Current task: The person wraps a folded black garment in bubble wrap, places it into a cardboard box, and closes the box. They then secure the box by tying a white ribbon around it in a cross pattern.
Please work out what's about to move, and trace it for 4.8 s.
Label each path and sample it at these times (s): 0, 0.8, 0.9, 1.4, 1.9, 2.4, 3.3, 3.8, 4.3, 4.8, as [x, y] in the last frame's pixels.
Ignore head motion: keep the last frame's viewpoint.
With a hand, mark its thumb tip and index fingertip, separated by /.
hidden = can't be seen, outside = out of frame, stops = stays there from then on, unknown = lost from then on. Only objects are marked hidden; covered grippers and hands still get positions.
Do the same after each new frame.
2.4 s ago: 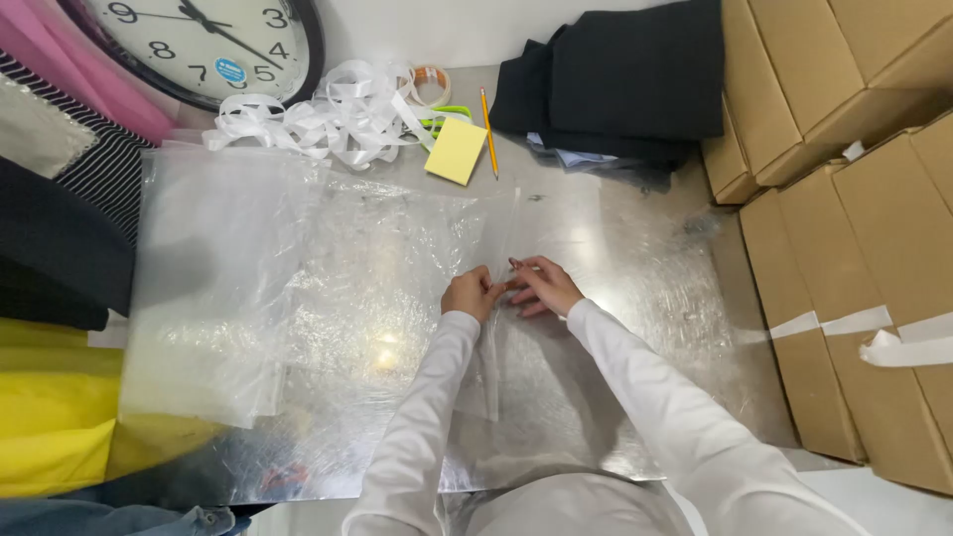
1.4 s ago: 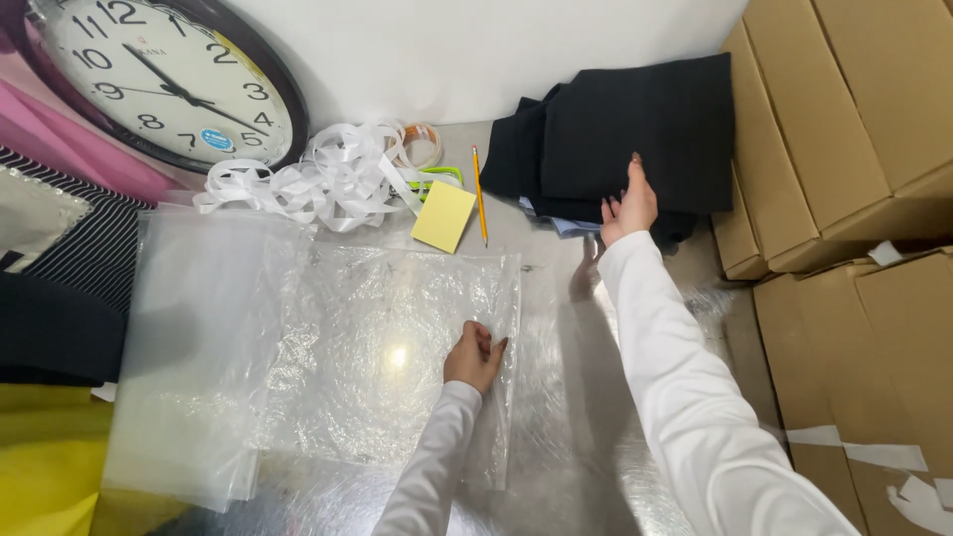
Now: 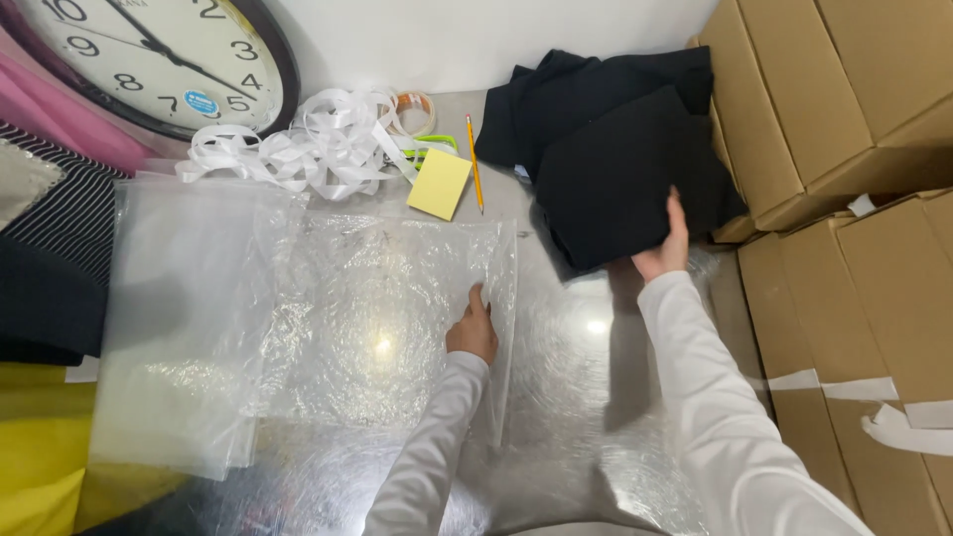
clear plastic bag: [387, 325] [361, 346] [365, 348] [362, 347] [361, 325] [358, 348] [293, 342] [309, 325] [308, 329] [322, 324]
folded black garment: [625, 179] [512, 352] [518, 357] [515, 365] [489, 307] [470, 320] [380, 342] [360, 337] [365, 338] [375, 332]
left hand: [484, 330]/[478, 288] [462, 340]/[448, 283] [440, 334]/[431, 282] [437, 309]/[425, 273] [437, 396]/[421, 381] [429, 398]/[425, 382] [396, 441]/[378, 416] [398, 320]/[389, 287] [410, 321]/[402, 288] [434, 313]/[426, 280]
right hand: [670, 184]/[664, 178] [558, 323]/[550, 319] [551, 325]/[548, 324] [539, 335]/[539, 314] [524, 288]/[517, 284] [498, 310]/[496, 300] [416, 338]/[413, 329] [430, 333]/[418, 329] [467, 351]/[436, 347] [464, 337]/[445, 330]

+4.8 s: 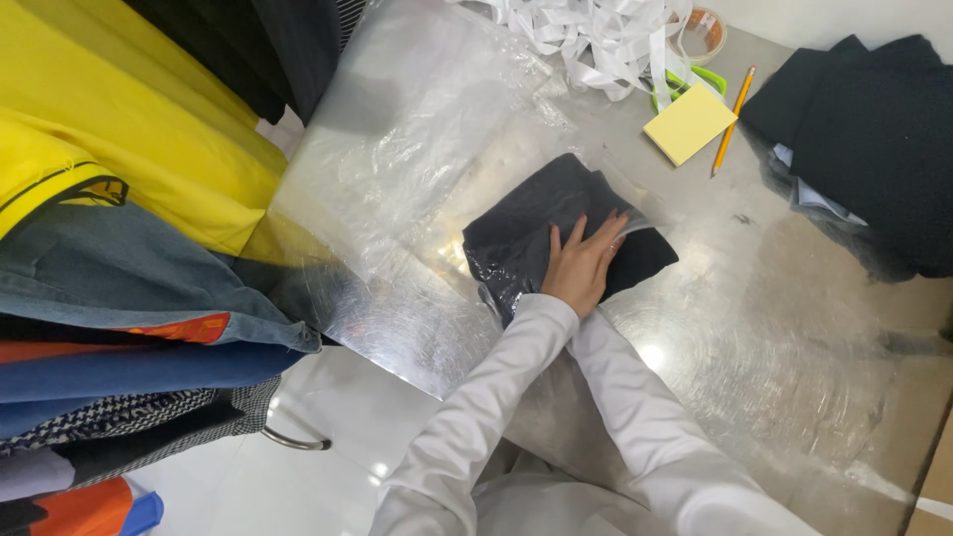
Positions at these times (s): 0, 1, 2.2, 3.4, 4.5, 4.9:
clear plastic bag: [503, 201] [497, 207] [470, 204] [441, 222] [450, 215] [448, 217]
folded black garment: [558, 235] [519, 246] [417, 167] stops
left hand: [612, 248]/[624, 213] [629, 272]/[649, 247] [497, 331]/[508, 344] [575, 282]/[586, 281] [594, 273]/[599, 275] [593, 274]/[605, 288]
right hand: [606, 285]/[587, 270] [612, 241]/[592, 235] [469, 198]/[485, 196] [590, 278]/[590, 285] [592, 269]/[596, 291] [598, 268]/[596, 286]

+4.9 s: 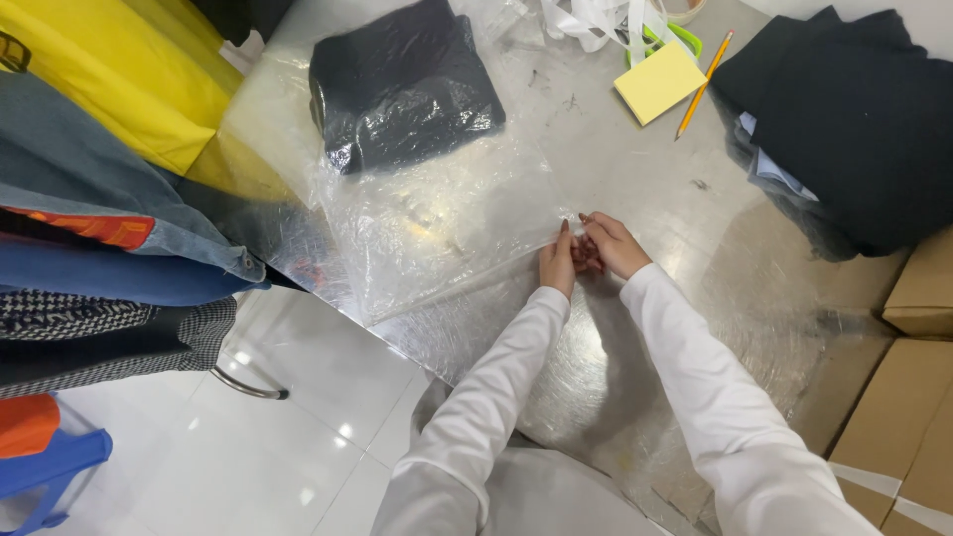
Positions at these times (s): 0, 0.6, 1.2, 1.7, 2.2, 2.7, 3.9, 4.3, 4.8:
clear plastic bag: [435, 156] [437, 161] [442, 147] [431, 184] [447, 174] [400, 37] [430, 176] [416, 111] [430, 88]
folded black garment: [405, 86] [405, 86] [408, 95] [418, 118] [424, 104] [394, 20] [427, 164] [413, 102] [431, 82]
left hand: [577, 228]/[587, 244] [539, 223]/[549, 238] [382, 292]/[391, 303] [309, 283]/[304, 290] [340, 207]/[347, 211] [250, 29]/[261, 37] [333, 156]/[330, 170] [318, 97]/[312, 96] [462, 7]/outside
right hand: [583, 223]/[579, 241] [589, 217]/[585, 231] [602, 215]/[601, 229] [587, 228]/[585, 241] [544, 175]/[549, 179] [548, 22]/[560, 36] [525, 193]/[526, 197] [520, 141]/[517, 136] [614, 135]/[610, 125]

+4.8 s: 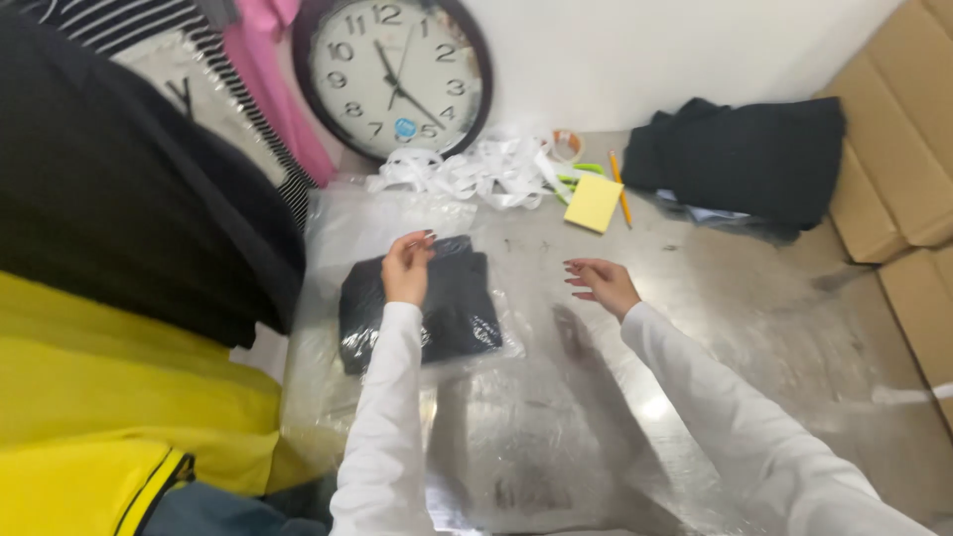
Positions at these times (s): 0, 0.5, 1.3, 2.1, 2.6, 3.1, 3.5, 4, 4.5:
brown cardboard box: hidden hidden outside outside [784, 245] [730, 386] [757, 399] [728, 381] [757, 444]
left hand: [423, 245]/[424, 231] [882, 116]/[880, 106] outside outside [584, 313]/[574, 276] [632, 432]/[566, 361] [651, 479]/[574, 361] [580, 417]/[562, 380] [633, 450]/[581, 360]
right hand: [578, 268]/[569, 262] outside outside outside outside outside [952, 501]/outside outside/[918, 424] outside

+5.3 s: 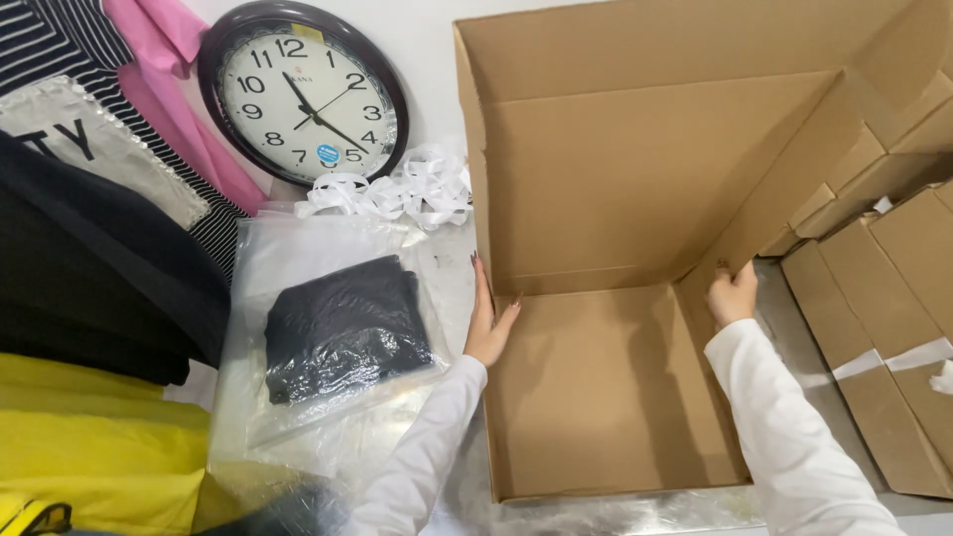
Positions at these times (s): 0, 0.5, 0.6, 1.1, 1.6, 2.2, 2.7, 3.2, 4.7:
clear plastic bag: [350, 338] [350, 338] [350, 338] [350, 338] [355, 329] [355, 321] [470, 296] [608, 378] [618, 390]
folded black garment: [347, 331] [347, 331] [347, 331] [347, 331] [356, 323] [356, 314] [468, 287] [608, 370] [616, 382]
brown cardboard box: [610, 298] [618, 297] [615, 300] [604, 291] [604, 291] [604, 291] [604, 291] [604, 291] [635, 321]
left hand: [517, 299]/[473, 259] [522, 260]/[504, 234] [525, 258]/[508, 234] [397, 277]/[375, 253] [241, 377]/[238, 386] [270, 352]/[280, 357] [350, 317]/[357, 327] [508, 366]/[501, 371] [518, 317]/[459, 282]
right hand: [723, 263]/[724, 250] [739, 228]/[744, 238] [730, 228]/[731, 232] [596, 200]/[605, 165] [433, 293]/[456, 284] [426, 281]/[428, 287] [566, 252]/[565, 261] [689, 350]/[682, 352] [763, 295]/[782, 262]

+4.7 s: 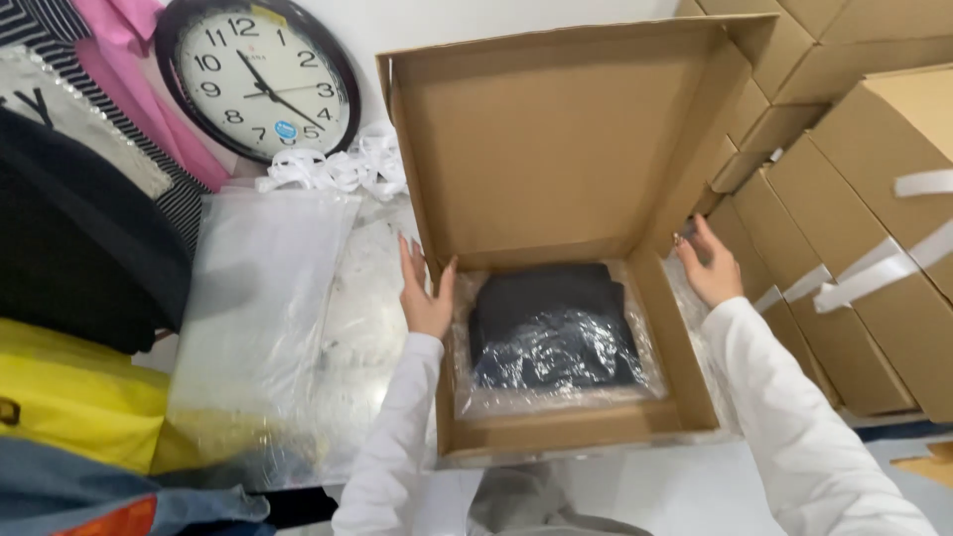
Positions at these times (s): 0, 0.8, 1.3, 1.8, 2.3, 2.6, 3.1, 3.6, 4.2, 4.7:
brown cardboard box: [563, 268] [552, 250] [558, 265] [561, 262] [573, 320] [575, 368] [556, 339] [558, 327] [587, 336] [570, 293]
left hand: [453, 264]/[396, 232] [428, 293]/[391, 265] [434, 248]/[416, 223] [423, 226]/[392, 197] [404, 313]/[378, 266] [407, 392]/[426, 394] [430, 423]/[436, 408] [434, 406]/[438, 403] [393, 350]/[409, 326] [386, 308]/[384, 268]
right hand: [680, 242]/[697, 213] [639, 197]/[649, 190] [644, 181]/[651, 188] [669, 235]/[676, 242] [800, 217]/[808, 208] [784, 316]/[787, 283] [703, 371]/[688, 359] [674, 360]/[674, 350] [777, 313]/[746, 269] [779, 293]/[748, 236]

